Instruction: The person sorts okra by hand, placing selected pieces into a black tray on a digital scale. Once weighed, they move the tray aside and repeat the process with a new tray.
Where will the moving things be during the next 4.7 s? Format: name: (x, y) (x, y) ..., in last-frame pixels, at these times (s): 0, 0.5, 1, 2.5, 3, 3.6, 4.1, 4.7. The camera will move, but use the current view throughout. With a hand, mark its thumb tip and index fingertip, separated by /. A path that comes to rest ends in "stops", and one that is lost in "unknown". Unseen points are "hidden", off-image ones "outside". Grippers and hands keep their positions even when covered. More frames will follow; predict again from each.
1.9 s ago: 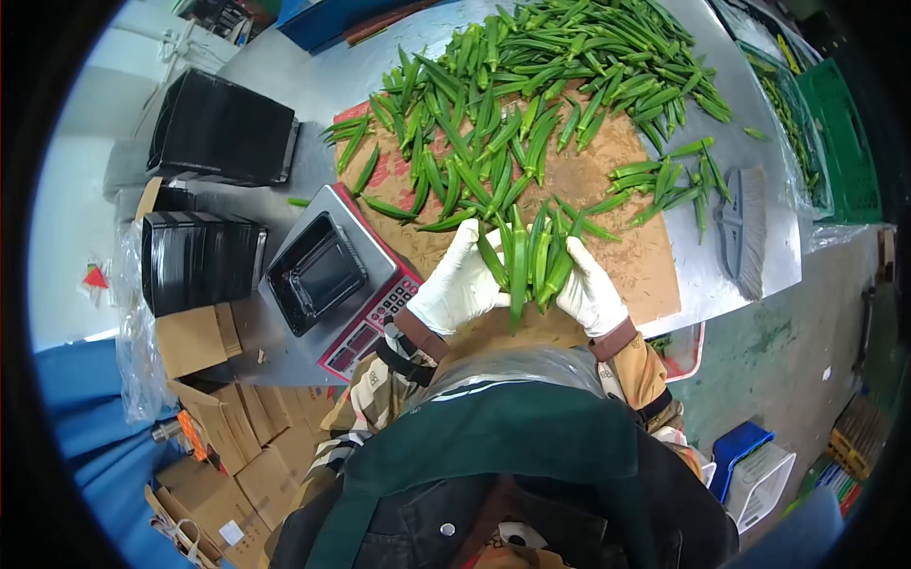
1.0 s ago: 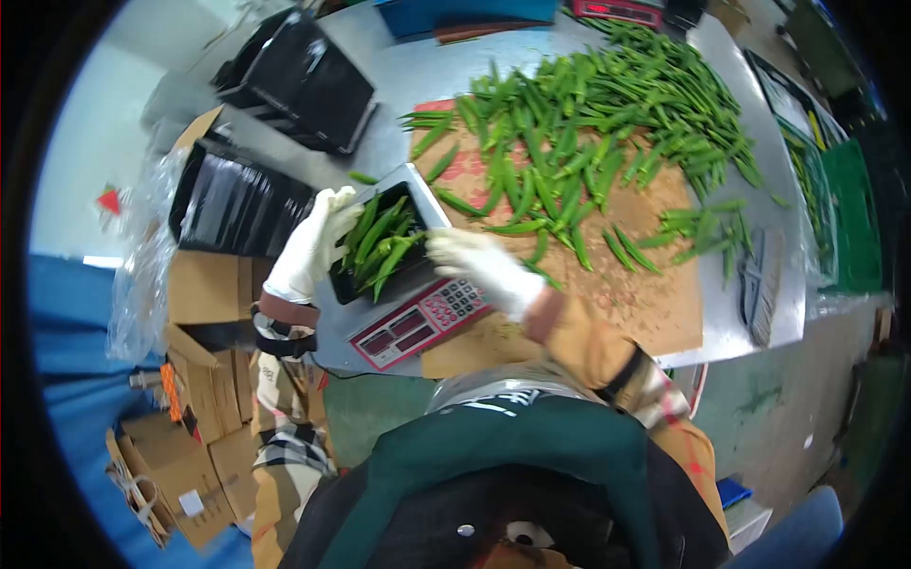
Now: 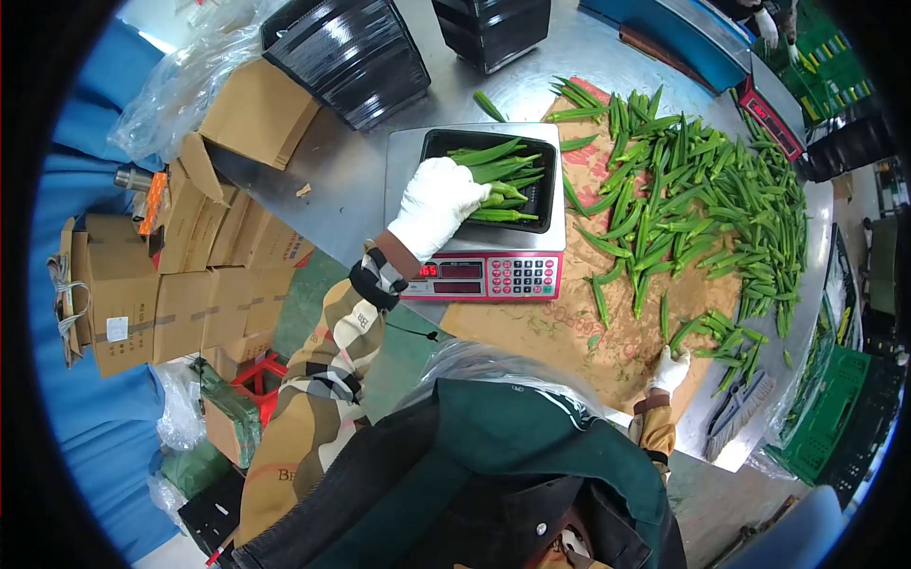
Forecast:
black plastic tray: (488, 181) (488, 181) (487, 182) (597, 56) stops
bunch of green okra: (495, 182) (495, 182) (486, 183) (597, 52) stops
left hand: (471, 197)/(486, 187) (278, 219)/(254, 213) (428, 196)/(426, 185) (292, 11)/(290, 12) (460, 229)/(460, 219) (623, 308)/(632, 295) (631, 280)/(637, 273) (632, 292)/(634, 288)
right hand: (665, 346)/(675, 345) (621, 260)/(637, 238) (594, 294)/(599, 281) (593, 331)/(595, 328) (593, 319)/(595, 314) (678, 246)/(678, 243) (674, 203)/(673, 210) (721, 261)/(713, 247)

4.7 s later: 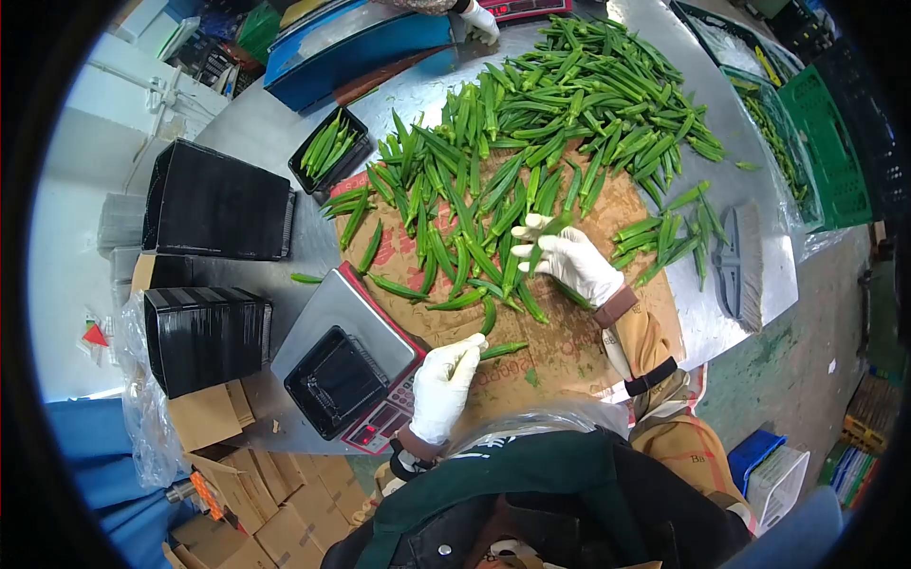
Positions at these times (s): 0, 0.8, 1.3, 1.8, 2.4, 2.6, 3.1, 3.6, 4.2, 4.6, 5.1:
bunch of green okra: hidden hidden hidden hidden hidden hidden (700, 219) (676, 192) (678, 257) (690, 254) (677, 225)
green okra pod: hidden (528, 163) (678, 419) hidden hidden hidden hidden hidden hidden hidden hidden
left hand: (475, 354)/(479, 343) (461, 339)/(464, 327) (496, 361)/(498, 349) (519, 391)/(520, 378) (543, 369)/(542, 356) (557, 358)/(557, 343) (550, 356)/(547, 343) (551, 348)/(549, 334) (557, 347)/(556, 334) (559, 351)/(558, 338) (577, 316)/(574, 303)
right hand: (542, 229)/(527, 219) (530, 170)/(519, 156) (682, 402)/(692, 380) (673, 249)/(682, 239) (705, 362)/(701, 344) (728, 272)/(730, 261) (696, 223)/(703, 220) (687, 202)/(683, 185) (692, 263)/(689, 257) (697, 267)/(706, 253) (680, 237)/(685, 218)

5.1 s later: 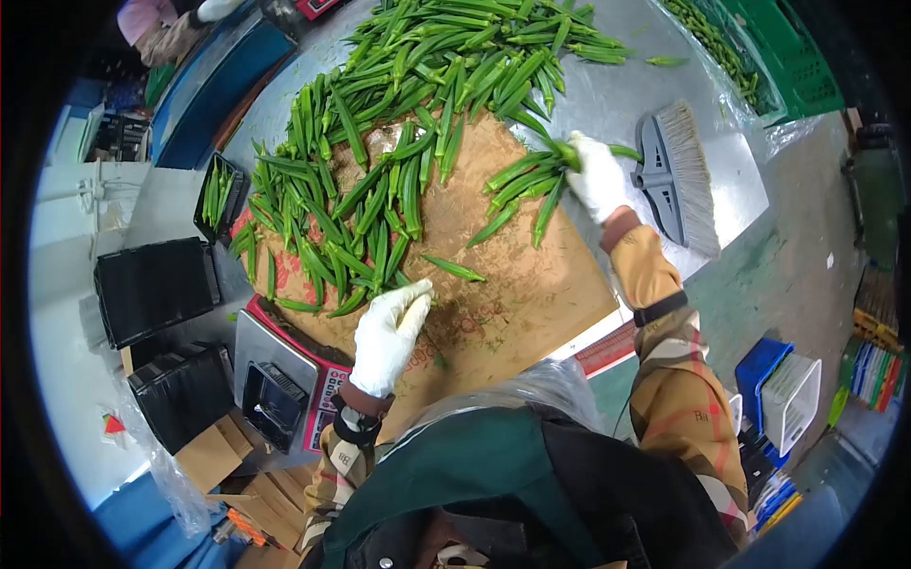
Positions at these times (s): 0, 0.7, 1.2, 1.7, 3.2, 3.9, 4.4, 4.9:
bunch of green okra: (564, 155) (594, 149) (593, 209) (607, 275) (458, 350) (271, 403) stops
left hand: (426, 307)/(427, 291) (378, 306)/(381, 293) (477, 300)/(475, 291) (488, 322)/(477, 304) (418, 374)/(437, 342) (217, 421)/(242, 402) (203, 452)/(217, 432) (255, 449)/(260, 438)
right hand: (572, 169)/(572, 144) (613, 148)/(606, 138) (609, 219)/(607, 199) (615, 275)/(589, 241) (467, 356)/(444, 346) (243, 425)/(244, 409) (402, 347)/(396, 341) (457, 347)/(454, 341)

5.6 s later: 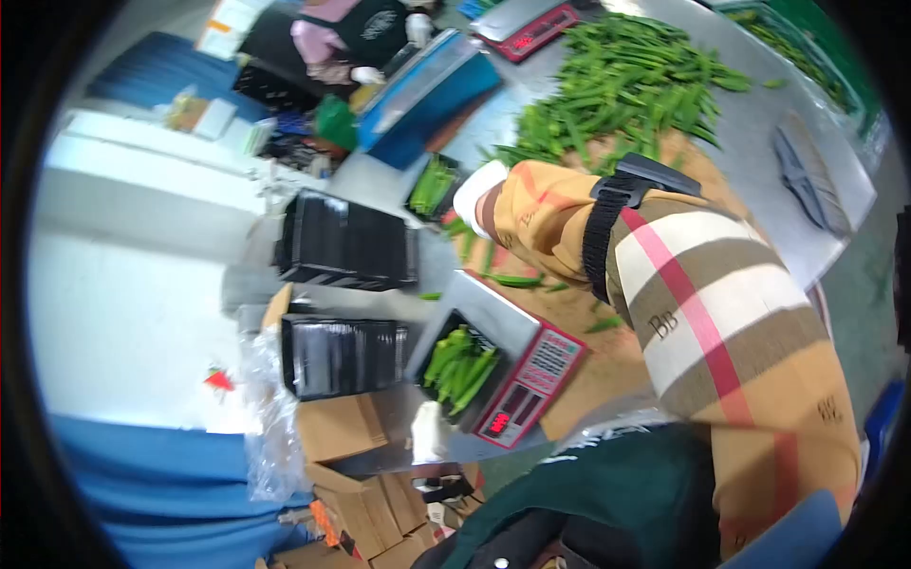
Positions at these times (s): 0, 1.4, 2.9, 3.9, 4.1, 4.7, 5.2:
black plastic tray: (461, 370) (482, 322) (415, 71) (415, 71) (415, 71) (415, 71) hidden
bunch of green okra: (460, 368) (482, 327) (414, 68) (414, 68) (414, 68) (414, 68) hidden
bunch of green okra: hidden hidden hidden hidden hidden (570, 221) (551, 223)
handful of green okra: hidden hidden hidden (739, 239) (737, 228) (662, 183) (624, 177)
left hand: (437, 407)/(437, 402) (457, 366)/(463, 352) (296, 377)/(295, 375) (466, 354)/(464, 338) (530, 267)/(532, 255) (581, 222)/(567, 225) (607, 187)/(592, 181)
right hand: (496, 217)/(495, 216) (528, 315)/(516, 292) (645, 329)/(645, 319) (739, 242)/(746, 254) (726, 235)/(742, 238) (674, 181)/(666, 166) (619, 187)/(631, 183)

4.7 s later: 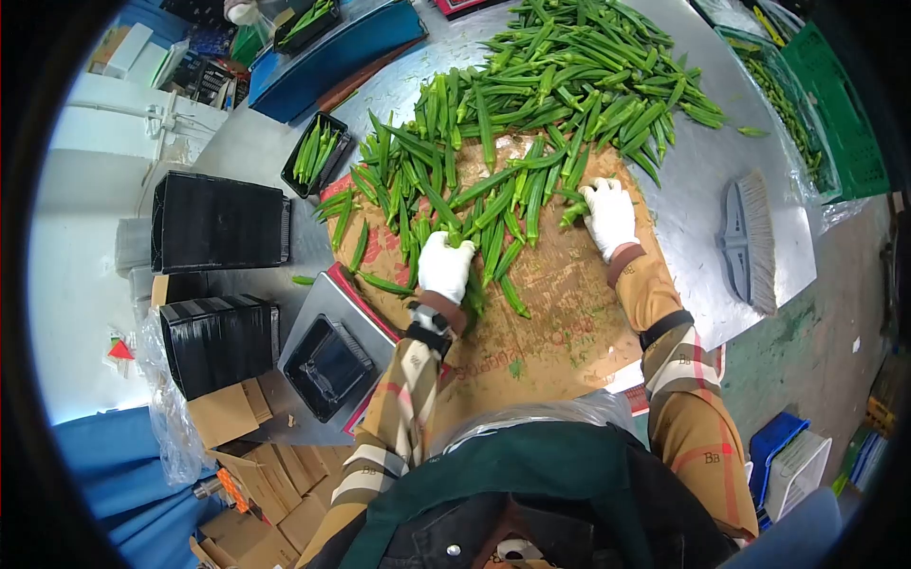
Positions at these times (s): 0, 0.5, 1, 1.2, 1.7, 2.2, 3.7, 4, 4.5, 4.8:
bunch of green okra: (453, 236) (431, 239) (408, 243) (423, 256) (421, 280) (452, 305) (526, 353) (486, 343) (448, 362) (439, 356)
handful of green okra: (575, 211) (531, 194) (527, 196) (486, 198) (508, 247) (524, 278) (562, 364) (639, 386) (494, 278) (517, 292)
left hand: (465, 241)/(449, 239) (506, 205)/(489, 193) (424, 244)/(417, 242) (457, 251)/(442, 248) (430, 289)/(414, 276) (451, 296)/(456, 280) (540, 392)/(531, 339) (504, 380)/(504, 343) (456, 386)/(457, 355) (440, 375)/(441, 346)
right hand: (591, 212)/(586, 193) (520, 207)/(538, 201) (525, 223)/(529, 211) (504, 206)/(508, 206) (529, 246)/(519, 229) (518, 304)/(511, 281) (542, 396)/(547, 363) (633, 413)/(636, 385) (506, 296)/(516, 271) (503, 322)/(506, 298)

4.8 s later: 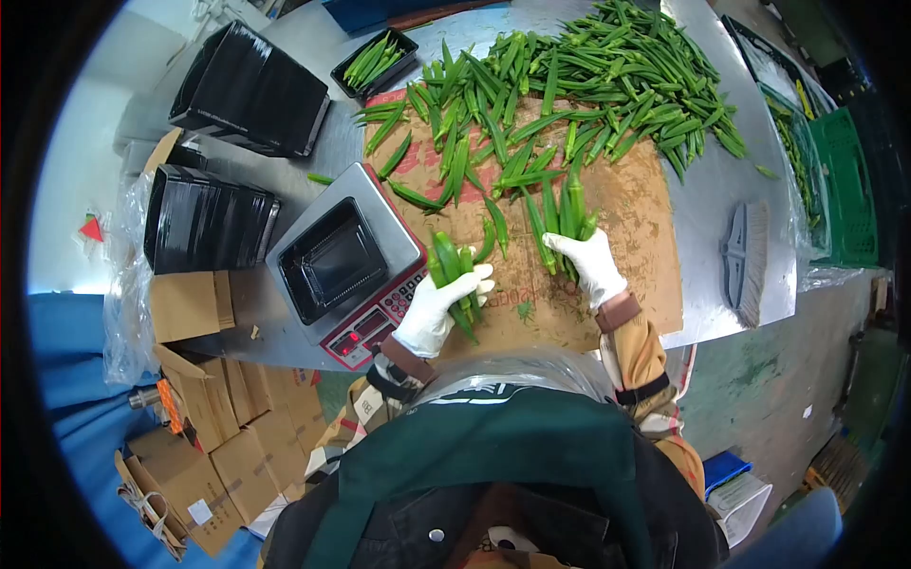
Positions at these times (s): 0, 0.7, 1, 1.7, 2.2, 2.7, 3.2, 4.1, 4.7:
black plastic tray: (333, 260) (333, 260) (333, 260) (333, 260) (333, 260) (318, 123) (377, 67) (384, 64) (384, 64)
black plastic tray: hidden hidden hidden hidden hidden hidden hidden (129, 210) (318, 256)
bunch of green okra: (454, 277) (449, 259) (341, 262) (328, 266) (328, 266) (310, 129) (373, 67) (382, 63) (382, 63)
left hand: (476, 277)/(475, 254) (415, 265)/(458, 234) (271, 283)/(327, 220) (240, 286)/(230, 267) (276, 308)/(281, 300) (278, 171)/(283, 177) (346, 86)/(351, 92) (134, 232)/(138, 230) (320, 289)/(310, 268)
right hand: (543, 245)/(547, 226) (451, 322)/(461, 245) (464, 290)/(457, 245) (516, 276)/(511, 260) (497, 296)/(493, 281) (508, 295)/(507, 281) (521, 282)/(523, 271) (512, 303)/(516, 289) (477, 279)/(487, 272)

